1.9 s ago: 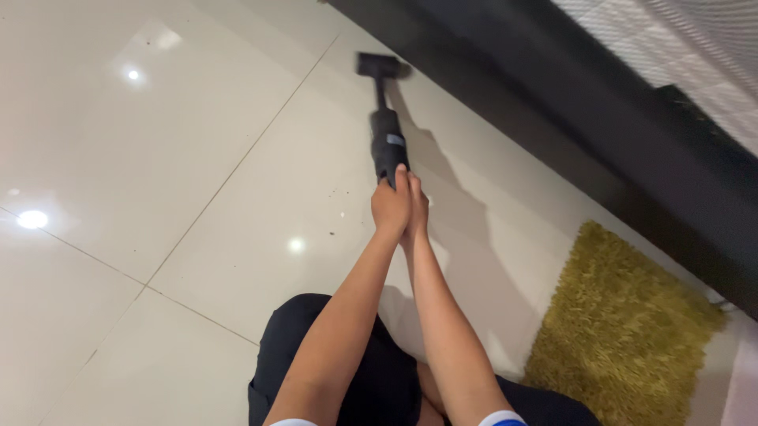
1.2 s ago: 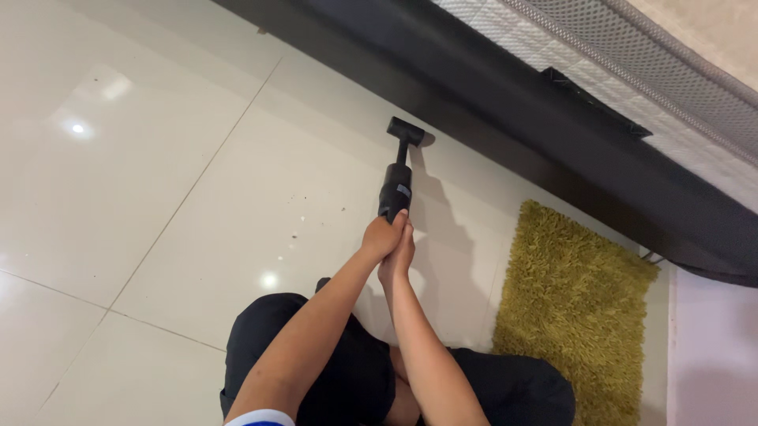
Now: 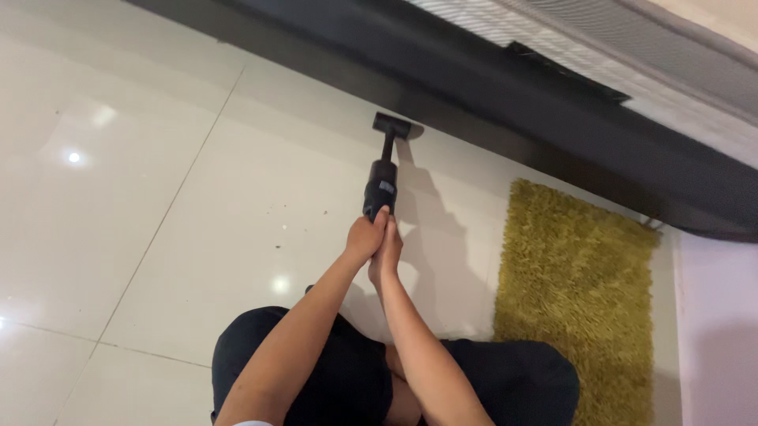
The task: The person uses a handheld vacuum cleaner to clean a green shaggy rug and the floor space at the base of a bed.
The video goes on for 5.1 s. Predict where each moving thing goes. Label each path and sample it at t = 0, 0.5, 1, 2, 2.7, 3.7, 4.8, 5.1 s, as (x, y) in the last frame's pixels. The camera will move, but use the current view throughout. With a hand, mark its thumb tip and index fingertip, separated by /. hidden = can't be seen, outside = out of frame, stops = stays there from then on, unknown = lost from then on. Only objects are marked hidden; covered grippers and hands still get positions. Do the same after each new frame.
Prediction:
black handheld vacuum cleaner: (383, 179) (350, 156) (410, 194) (429, 206) (456, 214) (485, 210) (466, 254) (481, 210)
left hand: (384, 207)/(375, 228) (364, 188)/(359, 206) (392, 235)/(389, 240) (425, 251)/(422, 254) (452, 256)/(448, 258) (483, 242)/(474, 253) (458, 298)/(454, 302) (478, 241)/(473, 249)
right hand: (392, 215)/(377, 217) (374, 192)/(359, 195) (405, 235)/(422, 221) (411, 249)/(430, 232) (434, 252)/(455, 239) (475, 241)/(487, 228) (441, 295)/(464, 280) (463, 239)/(479, 227)

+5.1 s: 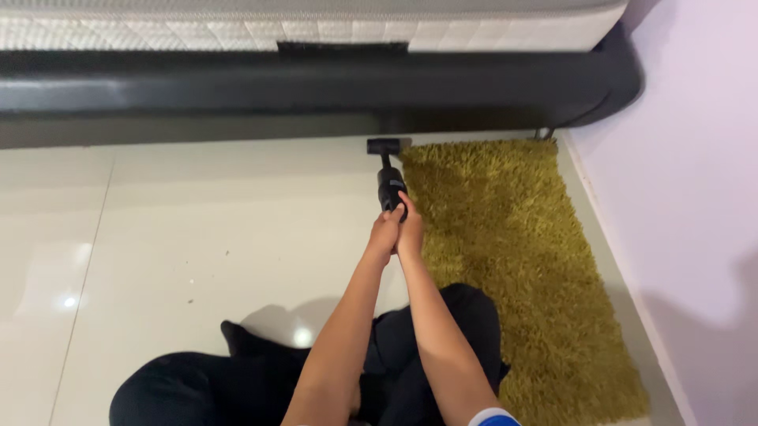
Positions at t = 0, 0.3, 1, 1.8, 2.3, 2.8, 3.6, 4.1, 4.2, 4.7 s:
black handheld vacuum cleaner: (391, 181) (393, 209) (300, 163) (188, 160) (323, 165) (431, 158) (498, 150) (521, 199) (539, 215) (487, 192)
left hand: (399, 208)/(402, 218) (402, 247)/(404, 254) (295, 197)/(288, 199) (219, 194)/(218, 196) (276, 218)/(265, 210) (422, 188)/(418, 198) (512, 179)/(496, 186) (537, 255)/(527, 257) (550, 280)/(532, 272) (500, 265)/(474, 244)
right hand: (391, 213)/(401, 196) (388, 251)/(404, 230) (302, 201)/(322, 176) (205, 190)/(222, 165) (335, 197)/(350, 177) (434, 186)/(451, 173) (498, 174)/(519, 166) (514, 244)/(535, 239) (534, 254)/(554, 247) (496, 246)/(504, 236)

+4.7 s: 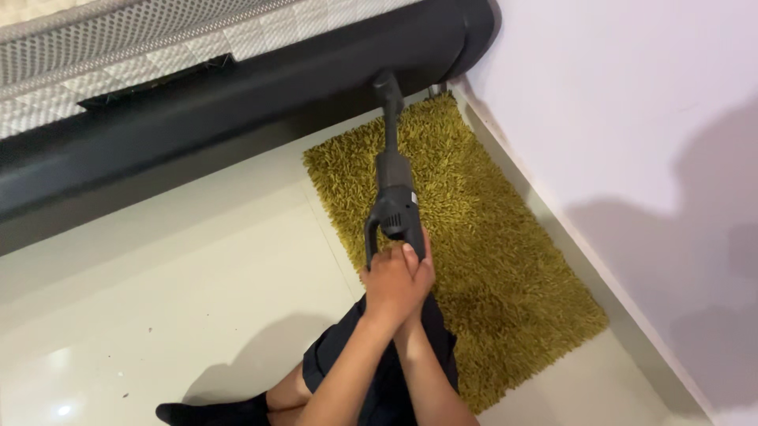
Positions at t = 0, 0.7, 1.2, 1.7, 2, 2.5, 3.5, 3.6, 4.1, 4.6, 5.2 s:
black handheld vacuum cleaner: (396, 186) (407, 164) (342, 202) (285, 220) (246, 186) (240, 169) (229, 211) (225, 205) (225, 183) (308, 247) (311, 190)
left hand: (426, 261)/(399, 244) (415, 253)/(412, 233) (367, 287)/(369, 269) (320, 300)/(322, 279) (280, 264)/(289, 244) (272, 228)/(284, 216) (270, 286)/(278, 268) (266, 280)/(274, 262) (264, 262)/(271, 247) (341, 325)/(341, 308) (330, 221)/(337, 225)
right hand: (418, 242)/(429, 224) (389, 235)/(429, 205) (341, 284)/(369, 238) (293, 305)/(317, 248) (262, 273)/(279, 216) (256, 243)/(272, 190) (256, 293)/(271, 239) (252, 290)/(266, 236) (249, 270)/(266, 217) (324, 329)/(344, 282) (325, 230)/(334, 200)

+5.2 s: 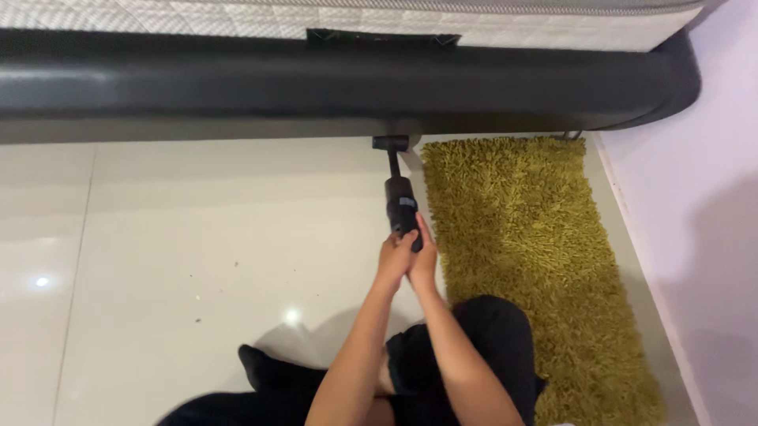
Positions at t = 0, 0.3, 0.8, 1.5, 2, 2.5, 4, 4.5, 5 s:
black handheld vacuum cleaner: (400, 195) (385, 183) (384, 165) (392, 160) (396, 129) (401, 211) (368, 169) (373, 170) (227, 151)
left hand: (411, 233)/(412, 237) (385, 217)/(386, 219) (394, 197)/(396, 201) (397, 182)/(400, 191) (402, 156)/(404, 162) (404, 237)/(410, 248) (376, 203)/(372, 219) (379, 206)/(373, 220) (252, 185)/(261, 198)
right hand: (400, 238)/(418, 213) (373, 218)/(396, 195) (383, 200)/(398, 181) (391, 188)/(404, 173) (397, 161)/(407, 142) (395, 258)/(423, 228) (367, 212)/(379, 185) (376, 207)/(387, 191) (254, 194)/(260, 166)

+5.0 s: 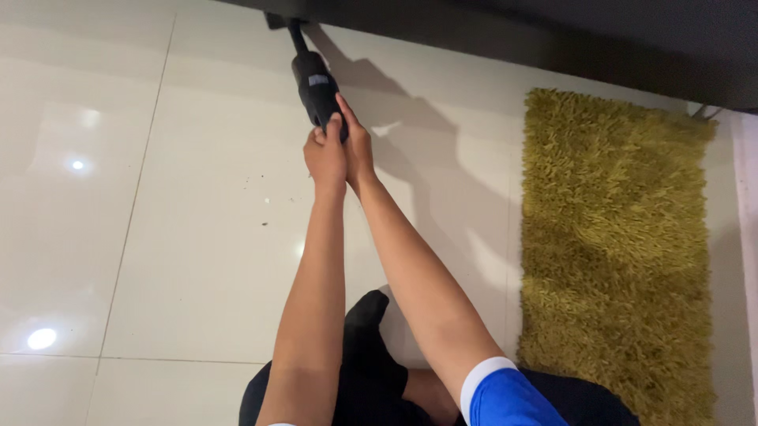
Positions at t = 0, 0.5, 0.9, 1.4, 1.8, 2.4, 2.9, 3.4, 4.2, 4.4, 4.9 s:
black handheld vacuum cleaner: (313, 76) (483, 152) (531, 162) (562, 200) (555, 155) (579, 214) (606, 195) (604, 165) (629, 161) (639, 163) (642, 194)
left hand: (334, 117)/(338, 133) (495, 205)/(481, 222) (543, 210)/(519, 216) (497, 201)/(489, 203) (495, 210)/(477, 163) (483, 221)/(500, 179) (492, 225)/(506, 185) stops
right hand: (330, 127)/(340, 98) (490, 203)/(502, 182) (514, 210)/(539, 194) (553, 254)/(583, 229) (537, 203)/(568, 181) (565, 274)/(597, 251) (596, 245)/(627, 225) (588, 208)/(621, 192) (612, 201)/(648, 185) (626, 205)/(657, 189) (624, 239)/(660, 223)

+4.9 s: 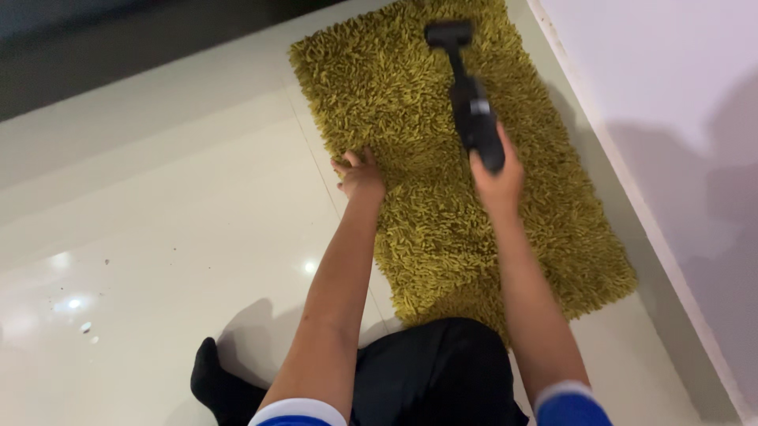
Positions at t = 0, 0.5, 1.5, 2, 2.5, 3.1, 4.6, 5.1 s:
black handheld vacuum cleaner: (469, 98) (497, 136) (525, 137) (487, 165) (454, 77) (414, 89) (344, 101) (377, 189)
left hand: (361, 195)/(364, 145) (364, 198)/(364, 145) (356, 203)/(361, 150) (360, 201)/(363, 150) (359, 198)/(363, 149) (364, 198)/(364, 150) (364, 189)/(322, 157) (359, 196)/(317, 167)
right hand: (472, 153)/(499, 120) (499, 202)/(528, 171) (540, 198)/(564, 169) (496, 233)/(521, 201) (460, 133)/(484, 98) (430, 145)/(451, 108) (370, 161)/(382, 115) (408, 258)/(419, 209)

